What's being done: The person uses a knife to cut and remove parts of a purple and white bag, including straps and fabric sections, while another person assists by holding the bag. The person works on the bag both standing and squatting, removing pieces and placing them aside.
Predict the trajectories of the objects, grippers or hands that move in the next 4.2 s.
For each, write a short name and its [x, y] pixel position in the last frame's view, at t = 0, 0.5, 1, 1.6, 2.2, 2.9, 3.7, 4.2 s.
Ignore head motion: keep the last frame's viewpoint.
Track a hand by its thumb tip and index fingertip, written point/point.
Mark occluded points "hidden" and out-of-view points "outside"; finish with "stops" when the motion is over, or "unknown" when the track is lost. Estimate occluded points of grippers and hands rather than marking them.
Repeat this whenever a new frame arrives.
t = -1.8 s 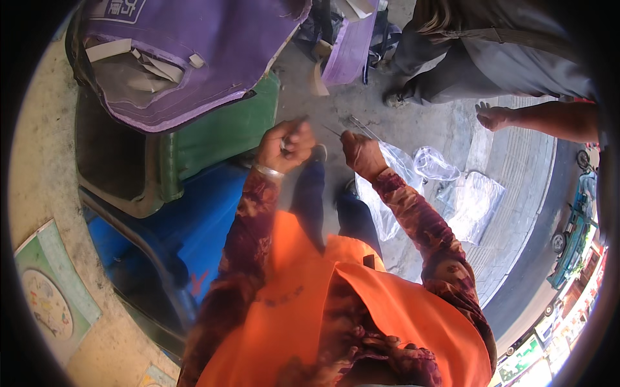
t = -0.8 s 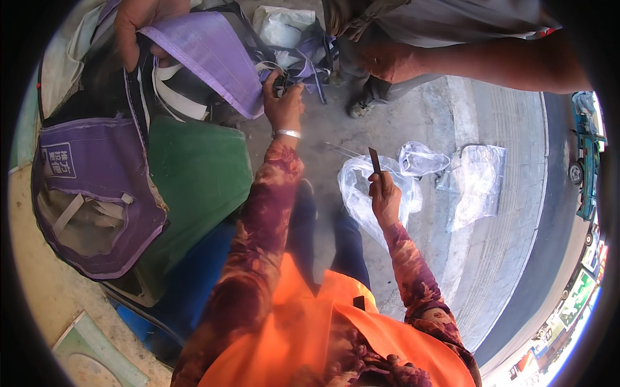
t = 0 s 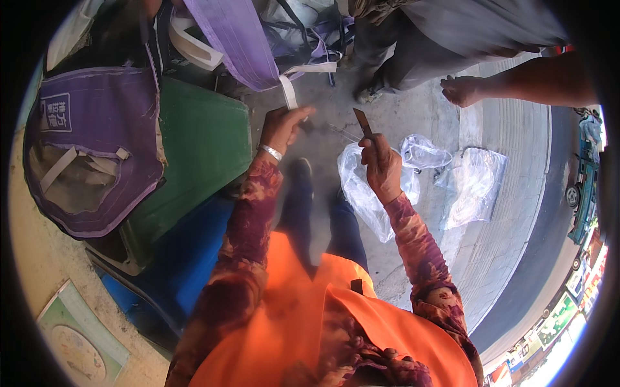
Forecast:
flat knife blade: [363, 123] [270, 159] [313, 164] [246, 178] [246, 177] [257, 178] [344, 203] hidden
large purple and white bag: [121, 102] [130, 125] [132, 134] [118, 134] [119, 133] [113, 130] [187, 50] [187, 50]
short white strap piece: [291, 103] [270, 160] [260, 182] [252, 179] [257, 181] [250, 187] [357, 175] hidden
left hand: [304, 108]/[309, 112] [284, 167]/[282, 171] [271, 184]/[275, 190] [266, 179]/[260, 183] [268, 181]/[260, 187] [261, 186]/[252, 194] [356, 179]/[359, 179] [407, 152]/[403, 148]
right hand: [368, 144]/[365, 146] [294, 165]/[293, 159] [334, 171]/[334, 172] [276, 183]/[270, 178] [281, 184]/[275, 179] [282, 188]/[279, 179] [346, 209]/[346, 213] [354, 246]/[349, 250]

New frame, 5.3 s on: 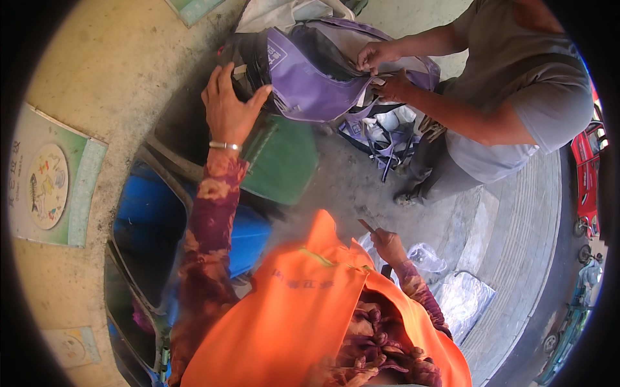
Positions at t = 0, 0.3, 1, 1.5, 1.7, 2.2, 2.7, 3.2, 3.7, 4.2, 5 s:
flat knife blade: [366, 226] [366, 220] [360, 204] [369, 214] [369, 221] [378, 242] [391, 247] [378, 243] [362, 252] [349, 266] [343, 242]
large purple and white bag: [325, 68] [312, 68] [281, 52] [320, 57] [317, 64] [319, 82] [289, 101] [289, 101] [303, 89] [315, 80] [323, 73]
left hand: [266, 87]/[231, 66] [248, 56]/[236, 35] [170, 79]/[174, 68] [249, 15]/[248, 10] [262, 55]/[247, 34] [342, 186]/[346, 162] [251, 107]/[254, 104] [267, 74]/[265, 66] [338, 96]/[340, 88] [343, 69]/[338, 49] [349, 53]/[357, 37]
right hand: [372, 235]/[375, 238] [371, 230]/[372, 234] [364, 214]/[366, 217] [371, 223]/[373, 226] [372, 231]/[373, 234] [381, 251]/[383, 252] [395, 261]/[393, 261] [379, 259]/[378, 258] [361, 262]/[361, 266] [345, 283]/[345, 280] [345, 258]/[345, 260]

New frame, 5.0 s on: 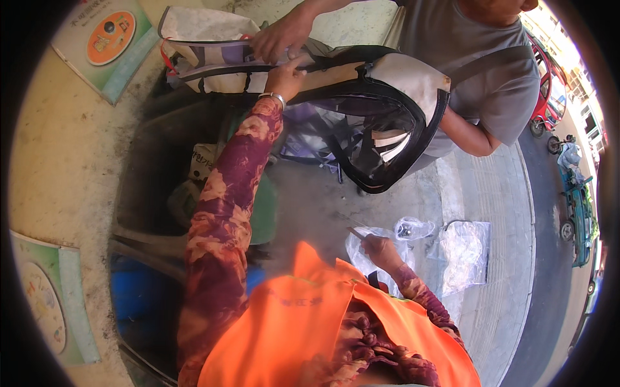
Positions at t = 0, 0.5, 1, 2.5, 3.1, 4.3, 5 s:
flat knife blade: [356, 234] [369, 245] [360, 242] [343, 232] [384, 198] [382, 126] [338, 112]
large purple and white bag: [315, 82] [299, 93] [287, 99] [311, 141] [329, 140] [331, 121] [307, 121]
left hand: [302, 73]/[305, 58] [377, 160]/[378, 151] [321, 158]/[320, 154] [293, 89]/[288, 86] [300, 105]/[298, 97] [331, 103]/[319, 106] [316, 115]/[310, 111]
right hand: [365, 246]/[366, 249] [375, 255]/[374, 258] [368, 255]/[366, 254] [347, 244]/[349, 244] [384, 213]/[386, 215] [391, 135]/[394, 138] [346, 123]/[351, 129]

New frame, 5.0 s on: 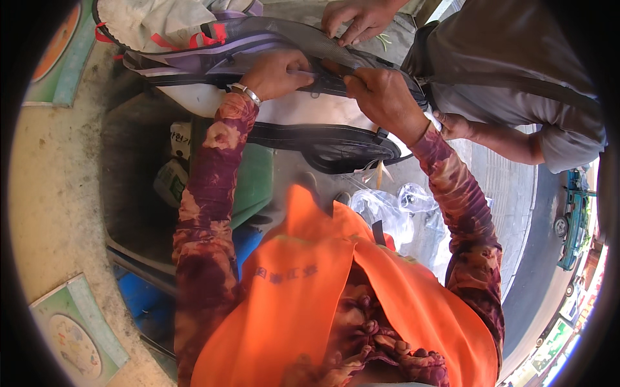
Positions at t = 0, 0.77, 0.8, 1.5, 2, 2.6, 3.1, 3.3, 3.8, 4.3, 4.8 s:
flat knife blade: [336, 69] [311, 88] [311, 88] [297, 94] [333, 71] [321, 49] [319, 47] [318, 46] [333, 55] [348, 66] [363, 77]
large purple and white bag: [271, 92] [261, 84] [261, 83] [280, 70] [266, 72] [265, 69] [263, 65] [264, 65] [263, 58] [261, 61] [261, 71]
left hand: [309, 76]/[301, 71] [293, 85]/[293, 79] [294, 84]/[293, 79] [285, 78]/[288, 72] [285, 55]/[290, 44] [302, 50]/[309, 43] [304, 47]/[311, 41] [302, 43]/[308, 37] [298, 40]/[304, 35] [292, 46]/[296, 39] [290, 53]/[290, 41]
right hand: [350, 84]/[358, 91] [315, 105]/[321, 112] [315, 105]/[321, 113] [288, 98]/[301, 103] [340, 91]/[350, 95] [351, 62]/[346, 53] [338, 58]/[337, 53] [340, 54]/[337, 47] [332, 53]/[331, 48] [324, 53]/[320, 48] [365, 83]/[367, 78]

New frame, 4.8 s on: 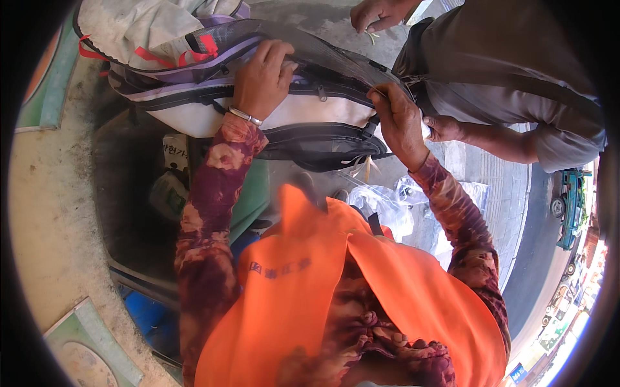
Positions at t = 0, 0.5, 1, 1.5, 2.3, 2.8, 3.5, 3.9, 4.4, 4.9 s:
flat knife blade: [372, 92] [334, 83] [337, 78] [309, 87] [294, 82] [345, 163] [392, 146] [396, 158] [385, 153] [392, 126]
large purple and white bag: [262, 87] [274, 89] [269, 89] [266, 88] [276, 83] [268, 80] [269, 86] stops
left hand: [292, 65]/[291, 52] [287, 84]/[289, 79] [293, 85]/[291, 78] [289, 83]/[292, 77] [282, 83]/[287, 77] [276, 78]/[275, 73] [224, 94]/[220, 86] stops
right hand: [374, 98]/[376, 93] [320, 96]/[325, 95] [313, 95]/[318, 96] [311, 105]/[318, 106] [290, 97]/[298, 96] [350, 177]/[352, 179] [391, 158]/[386, 159] [394, 156]/[391, 155] [385, 149]/[385, 150] [390, 127]/[389, 119]

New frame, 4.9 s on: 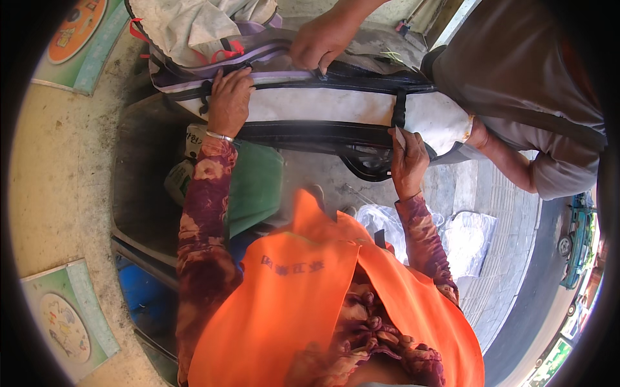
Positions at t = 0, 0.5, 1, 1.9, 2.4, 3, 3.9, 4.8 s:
flat knife blade: [399, 137] [390, 95] [397, 91] [323, 73] [265, 56] [272, 63] [266, 73] [256, 75]
large purple and white bag: [291, 92] [296, 86] [289, 85] [274, 89] [270, 85] [264, 86] [249, 73] [252, 67]
left hand: [251, 88]/[250, 81] [246, 87]/[248, 80] [262, 83]/[261, 77] [246, 57]/[241, 53] [247, 56]/[242, 53] [243, 60]/[248, 45] [254, 70]/[254, 70] [247, 70]/[248, 68]
right hand: [397, 138]/[397, 130] [391, 98]/[394, 68] [401, 98]/[402, 78] [305, 75]/[307, 68] [253, 67]/[265, 63] [276, 69]/[285, 75] [272, 74]/[277, 83] [257, 89]/[262, 93]

